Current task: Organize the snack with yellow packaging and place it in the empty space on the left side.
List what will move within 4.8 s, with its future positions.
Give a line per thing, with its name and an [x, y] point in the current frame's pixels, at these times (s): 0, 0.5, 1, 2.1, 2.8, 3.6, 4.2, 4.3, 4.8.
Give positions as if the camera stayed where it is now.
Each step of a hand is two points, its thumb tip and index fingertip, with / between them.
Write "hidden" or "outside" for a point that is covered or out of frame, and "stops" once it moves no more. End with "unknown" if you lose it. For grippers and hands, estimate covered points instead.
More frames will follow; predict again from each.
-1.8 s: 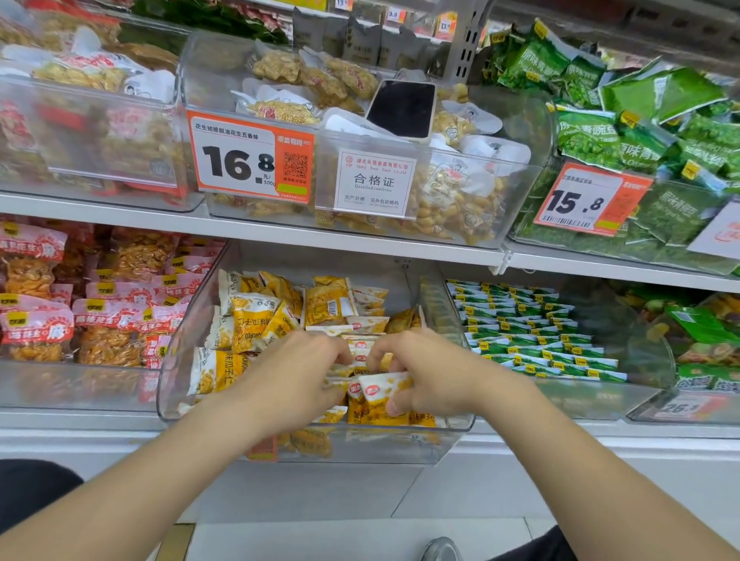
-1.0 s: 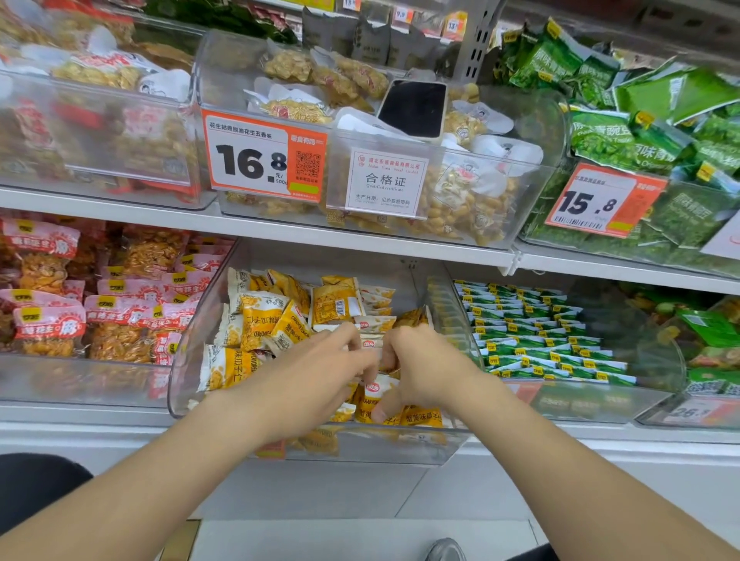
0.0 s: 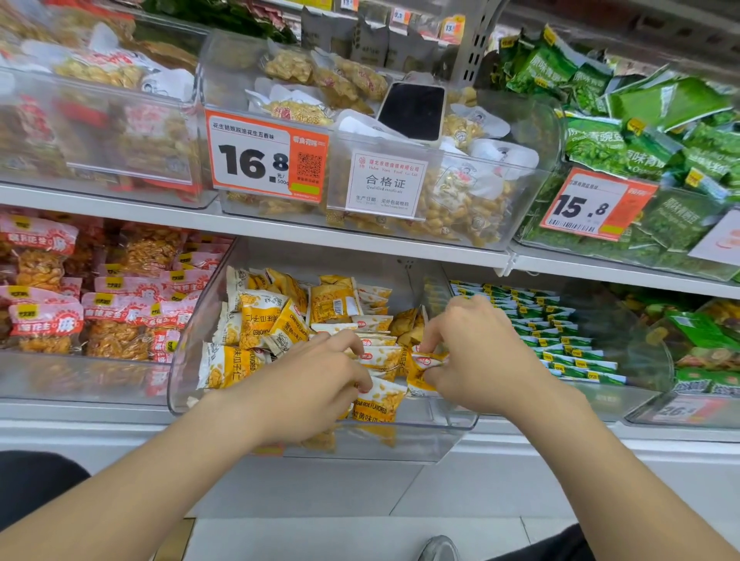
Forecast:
yellow snack packet: [423, 368] [391, 357] [382, 399] [372, 394] stops
yellow snack packet: [408, 324] [408, 324] [408, 324] [408, 324] [406, 321] [403, 319] [398, 315] [398, 315] [394, 312]
left hand: [360, 383]/[373, 386] [397, 381]/[400, 354] [343, 357]/[353, 358] [350, 363]/[361, 355] [387, 369]/[390, 340] [378, 366]/[379, 338] [377, 368]/[380, 338] [377, 370]/[379, 338] [383, 374]/[373, 329]
right hand: [432, 369]/[426, 357] [395, 360]/[392, 348] [379, 410]/[386, 393] [378, 413]/[397, 372] [414, 382]/[392, 283] [437, 323]/[427, 323] [405, 346]/[400, 296] [407, 347]/[403, 299] [420, 330]/[419, 312]

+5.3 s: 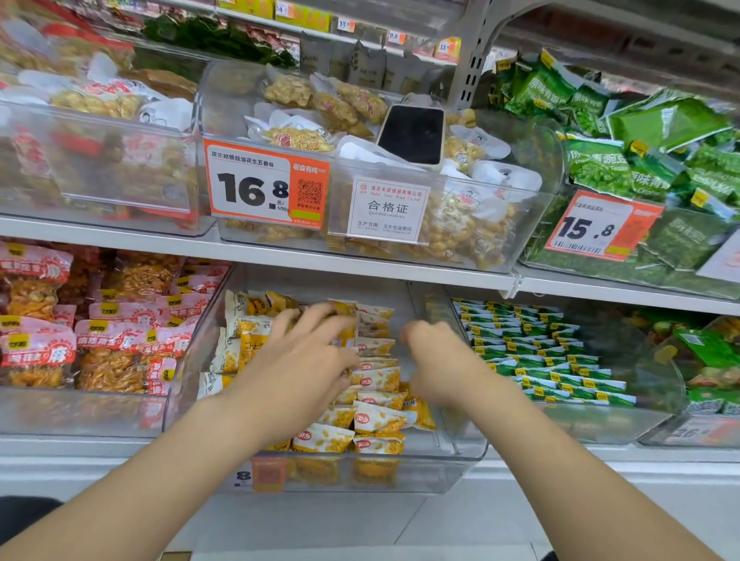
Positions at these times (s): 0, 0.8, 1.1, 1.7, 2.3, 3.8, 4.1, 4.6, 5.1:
yellow snack packet: [394, 342] [388, 352] [384, 335] [396, 344] [419, 338] hidden [408, 313] stops
yellow snack packet: hidden hidden hidden hidden hidden [394, 338] [407, 355] [403, 341] [427, 335]
left hand: [355, 376]/[360, 361] [392, 370]/[402, 324] [391, 353]/[374, 333] [396, 351]/[394, 329] [411, 335]/[414, 316] [390, 344]/[391, 320] [388, 381]/[411, 342] [404, 354]/[405, 331] [425, 343]/[418, 323]
right hand: [423, 371]/[412, 343] [400, 355]/[380, 336] [391, 343]/[393, 334] [451, 322]/[448, 315] [460, 335]/[464, 345] [396, 321]/[393, 334] [423, 325]/[429, 325] [409, 338]/[408, 340] [456, 328]/[470, 338]

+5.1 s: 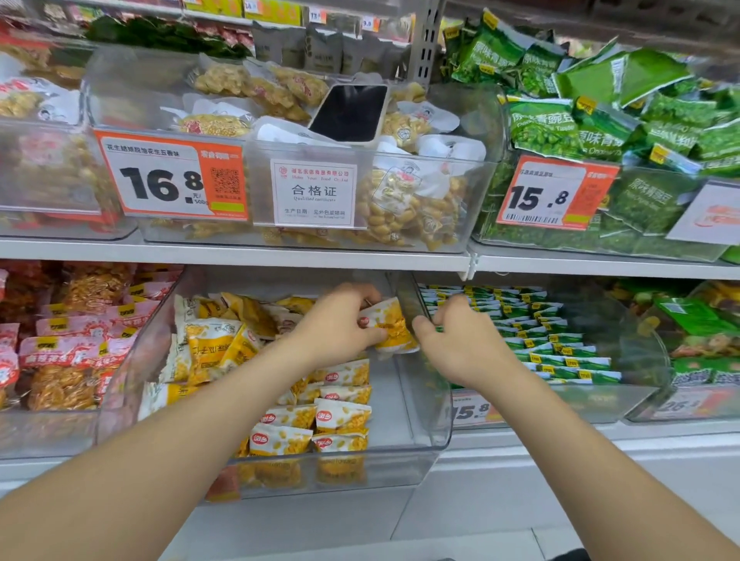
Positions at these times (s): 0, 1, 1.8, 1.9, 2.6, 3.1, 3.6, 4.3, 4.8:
yellow snack packet: [390, 325] [374, 316] stops
yellow snack packet: hidden hidden [272, 333] [276, 340] [400, 342] [369, 327] stops
yellow snack packet: hidden hidden hidden hidden hidden hidden [281, 380] [285, 332] [309, 346]
left hand: [390, 334]/[382, 313] [317, 390]/[303, 341] [338, 334]/[332, 306] [341, 348]/[333, 315] [390, 343]/[391, 320] [366, 323]/[353, 294] [289, 427]/[303, 359] [293, 305]/[293, 318] [317, 314]/[322, 325]
right hand: [420, 315]/[437, 325] [403, 340]/[418, 345] [348, 337]/[350, 331] [347, 343]/[354, 331] [421, 344]/[446, 347] [409, 325]/[445, 328] [387, 357]/[374, 358] [393, 318]/[378, 303] [309, 354]/[307, 331]

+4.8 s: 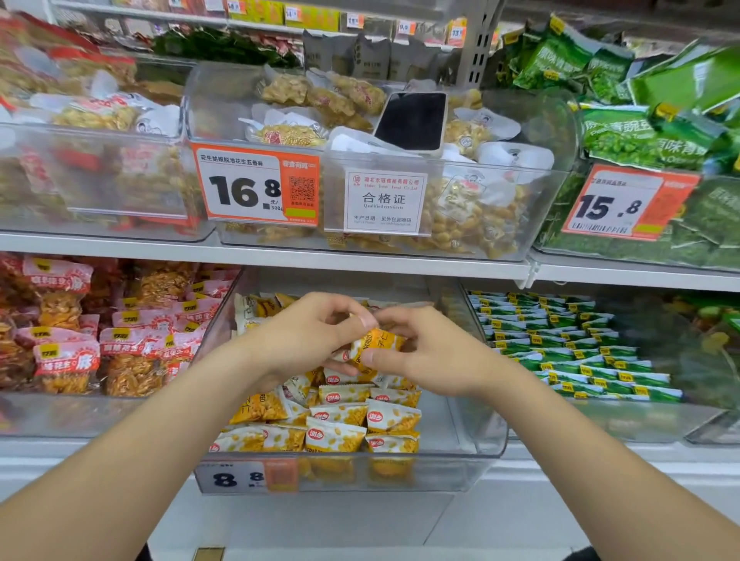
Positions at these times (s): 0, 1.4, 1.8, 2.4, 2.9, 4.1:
yellow snack packet: [375, 348] [456, 372] [435, 350] [426, 349] [426, 349] hidden
yellow snack packet: hidden hidden hidden hidden [356, 312] [387, 332]
left hand: [374, 318]/[376, 328] [448, 391]/[446, 361] [431, 366]/[413, 326] [342, 327]/[349, 305] [332, 310]/[339, 294] [391, 335]/[390, 328]
right hand: [365, 356]/[360, 333] [505, 332]/[501, 339] [487, 326]/[491, 336] [455, 337]/[440, 338] [420, 411]/[412, 382] [398, 354]/[395, 344]

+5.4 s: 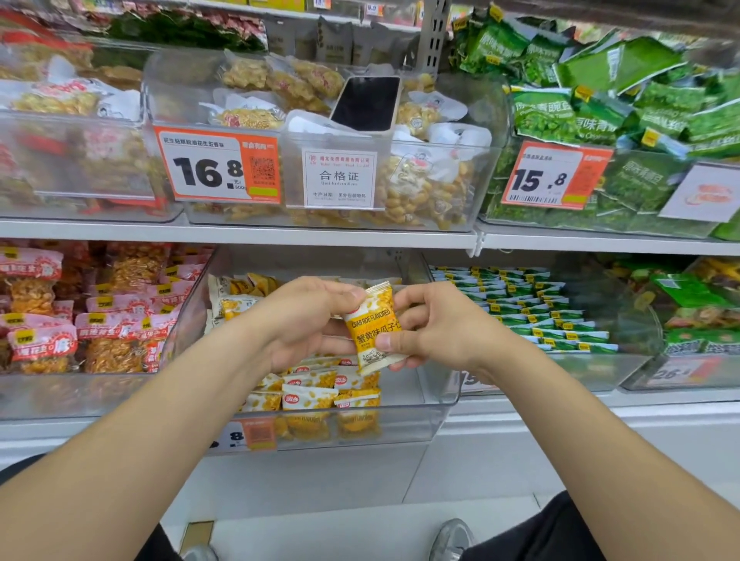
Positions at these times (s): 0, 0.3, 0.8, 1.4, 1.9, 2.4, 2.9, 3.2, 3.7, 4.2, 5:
yellow snack packet: [375, 327] [384, 319] [414, 348] [393, 331] hidden hidden hidden hidden hidden hidden hidden
yellow snack packet: hidden hidden hidden hidden hidden [376, 316] [418, 343] [409, 342] [400, 341] hidden hidden
yellow snack packet: hidden hidden hidden hidden hidden [247, 322] [247, 322] [247, 322] [247, 322] [286, 321] [362, 319]
left hand: [361, 298]/[377, 304] [387, 330]/[381, 305] [416, 356]/[412, 336] [369, 311]/[361, 294] [265, 335]/[273, 314] [379, 340]/[371, 312] [421, 363]/[411, 338] [397, 349]/[394, 324] [362, 319]/[350, 297] [263, 323]/[260, 301] [348, 316]/[352, 312]
right hand: [376, 343]/[387, 321] [391, 340]/[397, 309] [450, 296]/[437, 302] [422, 303]/[414, 306] [379, 318]/[369, 322] [377, 314]/[378, 308] [454, 301]/[448, 311] [453, 299]/[446, 308] [417, 300]/[411, 307] [339, 310]/[333, 315] [382, 320]/[377, 310]

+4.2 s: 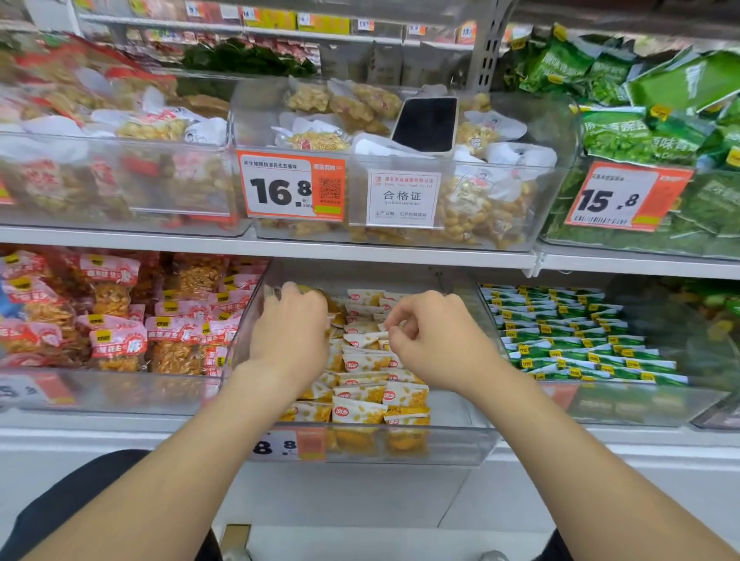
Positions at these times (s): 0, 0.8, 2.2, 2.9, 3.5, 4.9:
yellow snack packet: [338, 333] [417, 336] [460, 373] [445, 382] [445, 382] hidden
yellow snack packet: hidden hidden [315, 326] [356, 328] [397, 330] [446, 389]
left hand: [316, 334]/[313, 313] [401, 332]/[405, 328] [453, 370]/[449, 337] [322, 311]/[327, 311] [402, 318]/[392, 305] [313, 343]/[331, 316]
right hand: [392, 326]/[385, 330] [437, 338]/[431, 328] [502, 308]/[494, 322] [417, 326]/[414, 336] [399, 317]/[398, 315] [434, 362]/[435, 343]

